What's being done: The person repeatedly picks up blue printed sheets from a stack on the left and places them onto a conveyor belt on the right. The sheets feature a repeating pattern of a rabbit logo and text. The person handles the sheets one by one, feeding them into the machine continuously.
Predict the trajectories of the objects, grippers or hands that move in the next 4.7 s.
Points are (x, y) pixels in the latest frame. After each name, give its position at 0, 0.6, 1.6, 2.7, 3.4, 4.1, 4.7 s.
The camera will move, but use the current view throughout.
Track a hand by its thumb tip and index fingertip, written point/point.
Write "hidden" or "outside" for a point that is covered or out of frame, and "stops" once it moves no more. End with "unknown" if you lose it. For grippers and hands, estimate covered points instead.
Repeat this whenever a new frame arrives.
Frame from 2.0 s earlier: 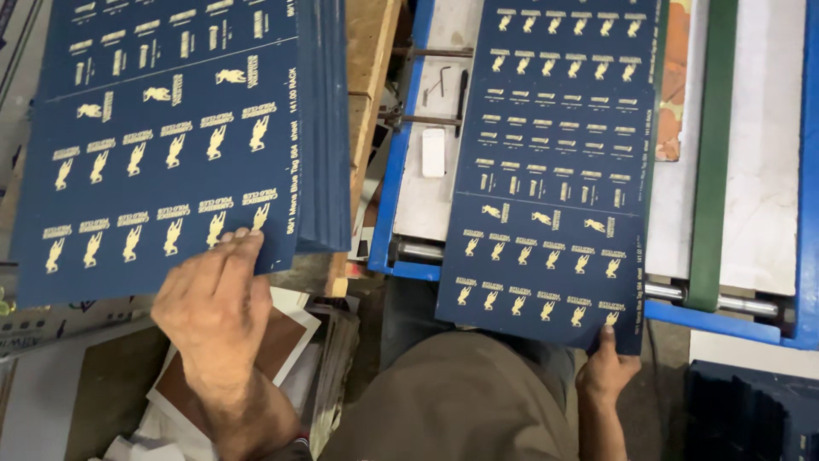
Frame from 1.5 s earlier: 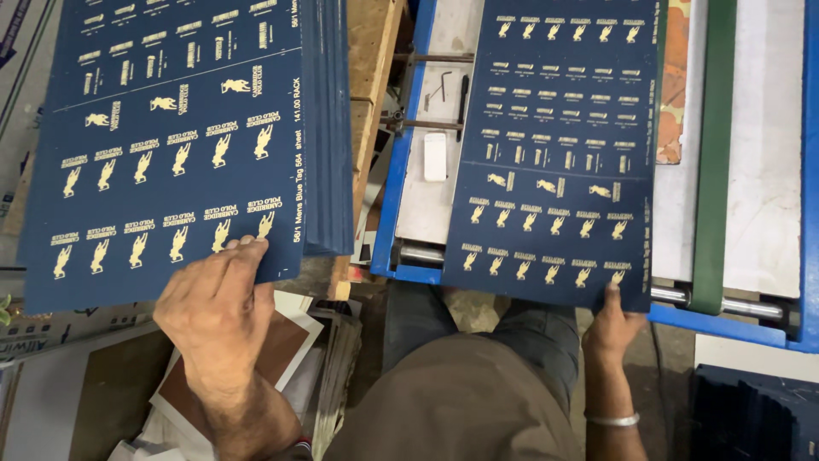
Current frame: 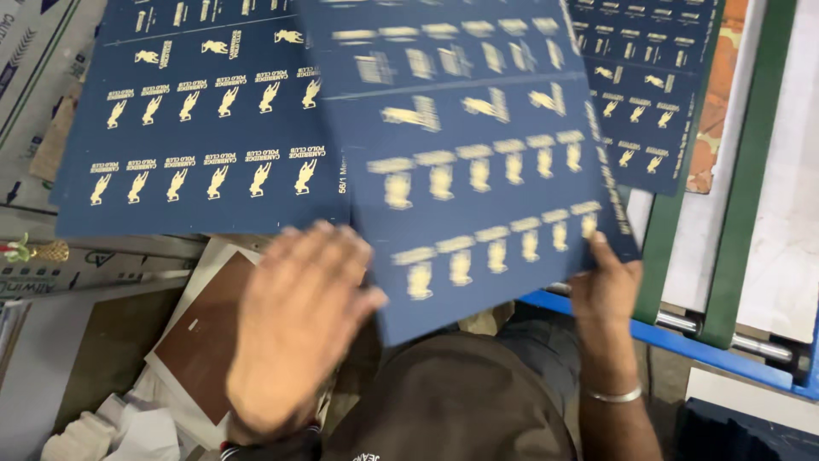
blue printed sheet: (461, 128) (598, 179) (605, 154) (712, 95) (712, 95) (712, 95) hidden
blue printed sheet: (205, 90) (231, 75) (252, 72) (503, 148) (601, 216) (622, 176) outside
blue printed sheet: hidden hidden hidden (196, 80) (210, 78) (215, 67) (191, 83)
left hand: (378, 294)/(362, 246) (294, 221)/(302, 194) (296, 235)/(299, 199) (333, 249)/(309, 203) (298, 221)/(295, 205) (287, 230)/(291, 201) (225, 222)/(229, 189)
right hand: (594, 235)/(595, 218) (644, 301)/(657, 289) (627, 258)/(634, 263) (619, 244)/(629, 228) (642, 335)/(652, 322) (644, 280)/(649, 274) (590, 271)/(578, 256)

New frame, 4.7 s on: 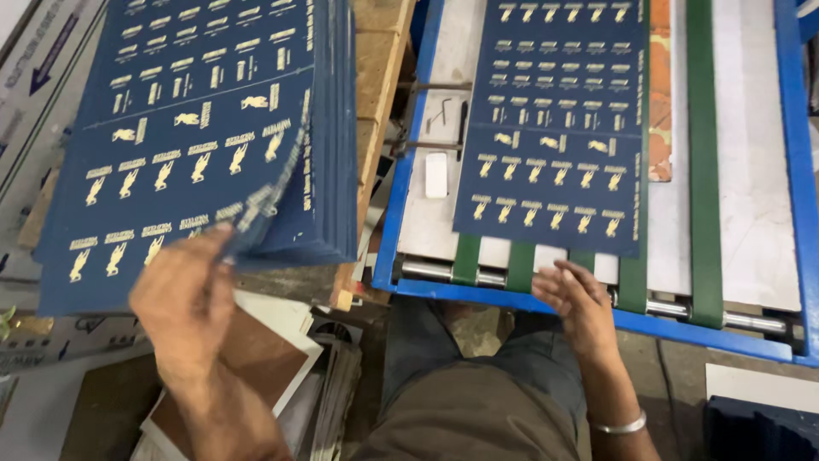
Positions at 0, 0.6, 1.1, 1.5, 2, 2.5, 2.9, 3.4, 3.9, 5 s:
blue printed sheet: (186, 134) (388, 140) (563, 178) (553, 231) (554, 195) (555, 159) (580, 15) stops
blue printed sheet: hidden (157, 130) (184, 132) (191, 119) (194, 120) (181, 122) (183, 123) (336, 128) (567, 170) (561, 167)
blue printed sheet: hidden hidden hidden hidden hidden hidden hidden (134, 130) (184, 112) (202, 119)
left hand: (220, 254)/(223, 223) (366, 322)/(342, 272) (268, 255)/(271, 228) (265, 261)/(271, 235) (262, 268)/(270, 241) (264, 285)/(258, 245) (208, 259)/(201, 222) (419, 350)/(393, 285) (270, 250)/(272, 215) (262, 272)/(266, 232)
right hand: (568, 273)/(556, 261) (537, 240)/(541, 220) (634, 274)/(645, 266) (616, 352)/(623, 344) (612, 300)/(619, 291) (598, 269)/(592, 268) (541, 272)/(529, 258) (504, 242)/(504, 217) (638, 263)/(649, 253) (607, 275)/(618, 272)

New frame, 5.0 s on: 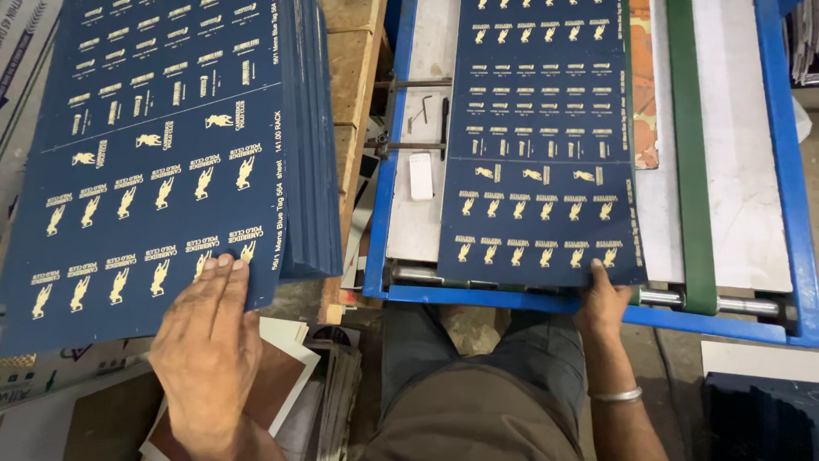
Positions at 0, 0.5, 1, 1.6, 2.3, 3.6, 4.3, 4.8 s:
blue printed sheet: (540, 166) (579, 98) (579, 98) (579, 98) (579, 98) (579, 98) hidden hidden
blue printed sheet: (154, 154) (155, 136) (290, 159) (544, 156) (538, 209) (549, 31) stops
blue printed sheet: hidden (223, 258) (223, 258) (178, 135) (158, 152) (287, 167) (549, 168) (538, 217)
blue printed sheet: hidden hidden hidden hidden hidden (110, 141) (171, 140) (154, 154)
left hand: (240, 301)/(240, 261) (184, 299)/(189, 261) (425, 347)/(412, 291) (246, 293)/(246, 250) (226, 298)/(227, 261) (431, 346)/(414, 290) (237, 273)/(237, 252) (237, 290)/(240, 263)
right hand: (596, 264)/(606, 260) (560, 272)/(550, 261) (443, 258)/(427, 241) (622, 249)/(639, 235) (621, 319)/(631, 301) (424, 282)/(410, 259) (627, 249)/(642, 239) (619, 333)/(621, 321)

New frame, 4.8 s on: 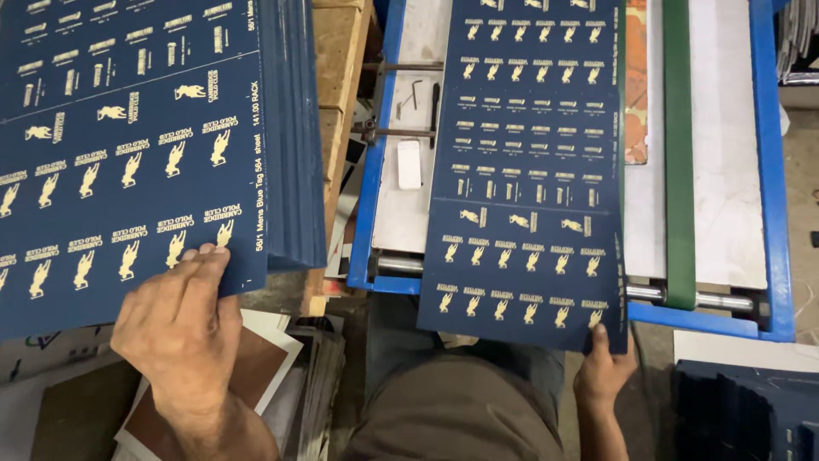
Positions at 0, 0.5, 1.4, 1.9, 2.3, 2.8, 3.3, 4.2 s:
blue printed sheet: (527, 211) (530, 177) (516, 21) (516, 21) (516, 21) (516, 21) (516, 21) hidden
blue printed sheet: (128, 134) (123, 134) (87, 157) (317, 147) (532, 137) (527, 198) (531, 170) (521, 71)
blue printed sheet: hidden hidden (227, 229) (227, 229) (89, 157) (113, 136) (133, 127) (270, 147)
left hand: (218, 281)/(222, 253) (216, 283)/(221, 261) (162, 261)/(163, 243) (355, 351)/(329, 296) (231, 250)/(227, 221) (215, 265)/(219, 229) (223, 270)/(228, 238) (441, 310)/(439, 260)
right hand: (600, 327)/(603, 316) (595, 273)/(600, 264) (515, 248)/(504, 230) (509, 233)/(509, 203) (614, 235)/(621, 225) (595, 303)/(606, 290) (593, 266)/(601, 260) (462, 268)/(449, 244)

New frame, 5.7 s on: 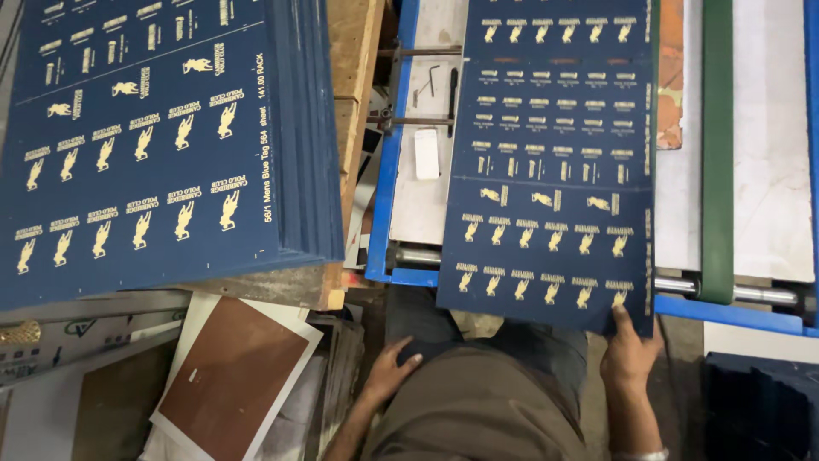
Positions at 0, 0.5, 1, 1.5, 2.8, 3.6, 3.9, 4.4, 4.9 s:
blue printed sheet: (550, 187) (558, 141) (558, 141) (558, 141) (558, 141) hidden hidden hidden hidden
blue printed sheet: (134, 115) (134, 115) (134, 115) (134, 115) (552, 156) (547, 90) stops
blue printed sheet: hidden hidden hidden hidden (72, 143) (96, 131) (83, 154) (304, 141) (574, 131)
blue printed sheet: hidden hidden hidden hidden hidden hidden hidden (17, 139) (110, 104)
left hand: (420, 356)/(409, 336) (489, 384)/(486, 352) (599, 421)/(665, 404) (417, 380)/(413, 344) (229, 268)/(221, 221) (215, 288)/(210, 239) (196, 279)/(181, 239) (364, 344)/(319, 274) (246, 250)/(219, 206)
right hand: (617, 306)/(628, 292) (605, 263)/(598, 270) (420, 289)/(419, 273) (478, 307)/(469, 287) (633, 248)/(653, 234) (584, 220)/(574, 217) (528, 238)/(512, 224) (522, 220)/(511, 203) (663, 243)/(670, 228)

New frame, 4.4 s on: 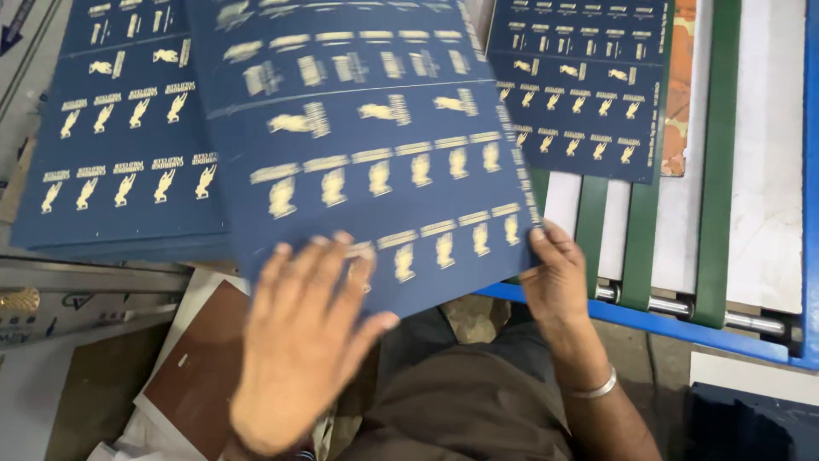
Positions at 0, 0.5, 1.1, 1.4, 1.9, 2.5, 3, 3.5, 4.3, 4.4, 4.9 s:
blue printed sheet: (365, 128) (586, 156) (559, 192) (561, 166) (566, 126) (582, 9) (582, 9) (582, 9) (582, 9) (582, 9) hidden
blue printed sheet: (122, 102) (192, 83) (198, 74) (191, 85) (181, 93) (218, 127) (449, 131) (574, 172) (563, 156) (564, 147) (564, 108)
blue printed sheet: hidden hidden hidden hidden hidden (44, 124) (44, 124) (177, 88) (180, 91) (177, 88) (218, 107)
left hand: (391, 323)/(357, 254) (282, 232)/(265, 187) (260, 231)/(258, 194) (269, 228)/(259, 201) (268, 248)/(256, 201) (330, 263)/(329, 229) (330, 261)/(290, 206) (273, 237)/(265, 190) (256, 247)/(259, 199) (258, 247)/(260, 197) (297, 249)/(302, 200)
right hand: (535, 231)/(526, 215) (664, 268)/(671, 255) (637, 320)/(644, 307) (638, 278)/(653, 268) (550, 254)/(571, 230) (480, 265)/(474, 210) (579, 218)/(581, 204) (647, 282)/(657, 271) (626, 258)/(634, 251) (615, 253)/(615, 248) (524, 259)/(510, 236)

